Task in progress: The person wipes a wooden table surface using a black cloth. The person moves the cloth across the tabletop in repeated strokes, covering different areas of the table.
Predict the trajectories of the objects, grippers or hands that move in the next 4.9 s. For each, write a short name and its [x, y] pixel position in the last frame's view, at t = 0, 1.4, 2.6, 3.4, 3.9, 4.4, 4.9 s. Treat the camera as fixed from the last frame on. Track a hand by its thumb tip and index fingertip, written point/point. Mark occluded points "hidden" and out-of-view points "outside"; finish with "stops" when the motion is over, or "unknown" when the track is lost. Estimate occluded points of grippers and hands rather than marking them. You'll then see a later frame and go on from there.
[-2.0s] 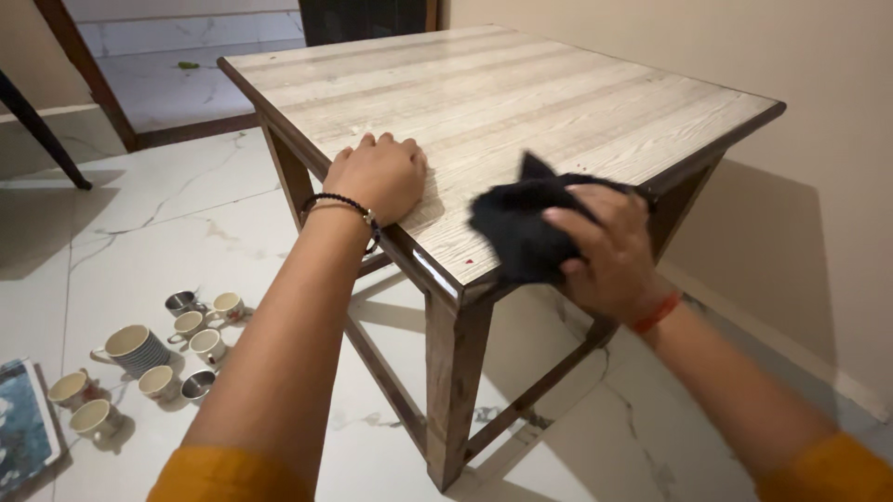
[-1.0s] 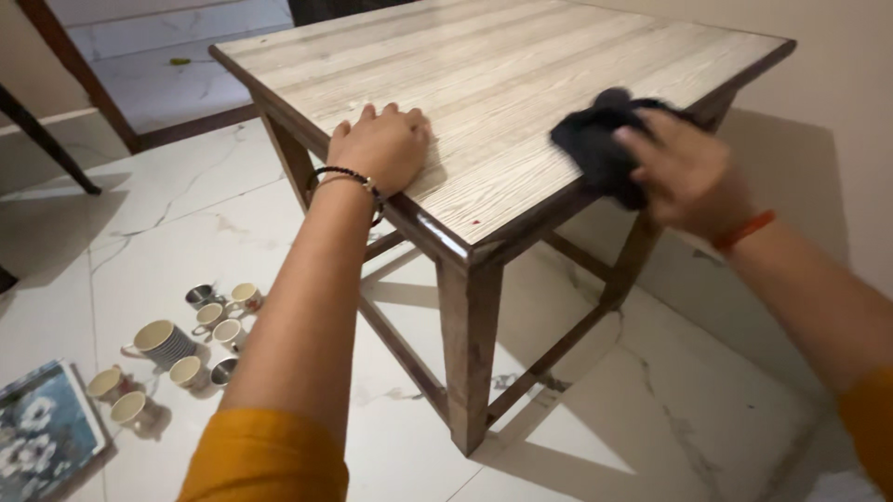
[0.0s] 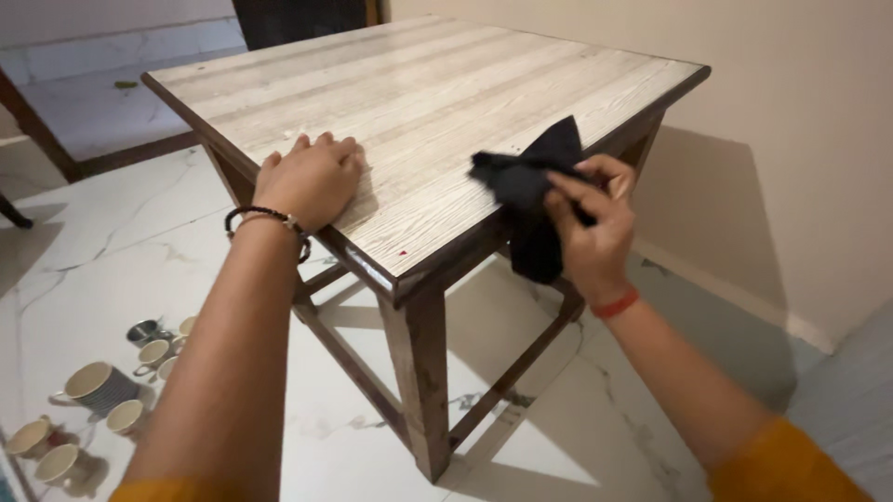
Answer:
black cloth: [537, 188] [597, 142] [605, 95] [345, 208] [271, 147] [322, 177] [243, 128]
left hand: [353, 155]/[358, 149] [392, 137]/[384, 112] [401, 145]/[382, 114] [387, 181]/[360, 108] [310, 166]/[318, 164] [363, 197]/[361, 177] [286, 167]/[290, 153]
right hand: [551, 200]/[556, 181] [612, 132]/[619, 126] [617, 110]/[604, 98] [348, 140]/[338, 144] [464, 87]/[444, 92] [427, 90]/[417, 96] [390, 89]/[386, 92]

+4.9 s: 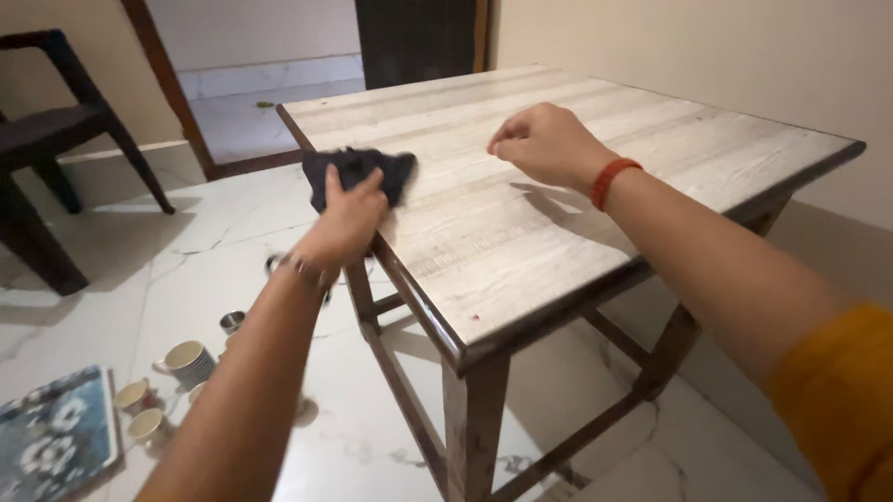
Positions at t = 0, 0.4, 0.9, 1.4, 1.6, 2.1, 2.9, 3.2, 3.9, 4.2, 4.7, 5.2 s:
black cloth: [356, 176] [333, 143] [320, 125] [310, 137] [313, 135] [345, 163] [518, 327] [575, 128] [562, 183] [702, 161] [528, 189] [626, 131]
left hand: [386, 216]/[392, 201] [361, 153]/[369, 151] [345, 134]/[348, 124] [330, 120]/[330, 113] [326, 138]/[331, 140] [372, 189]/[368, 184] [489, 286]/[516, 263] [511, 83]/[459, 81] [433, 263]/[382, 235] [431, 257]/[384, 226] [431, 253]/[390, 217] [402, 194]/[371, 166]
right hand: [500, 157]/[494, 158] [438, 122]/[427, 108] [376, 153]/[415, 117] [375, 159]/[423, 143] [379, 158]/[428, 147] [392, 153]/[404, 151] [471, 74]/[471, 106] outside/[642, 11] [523, 205]/[512, 181] [645, 152]/[653, 141] [488, 203]/[479, 180] [592, 134]/[583, 120]

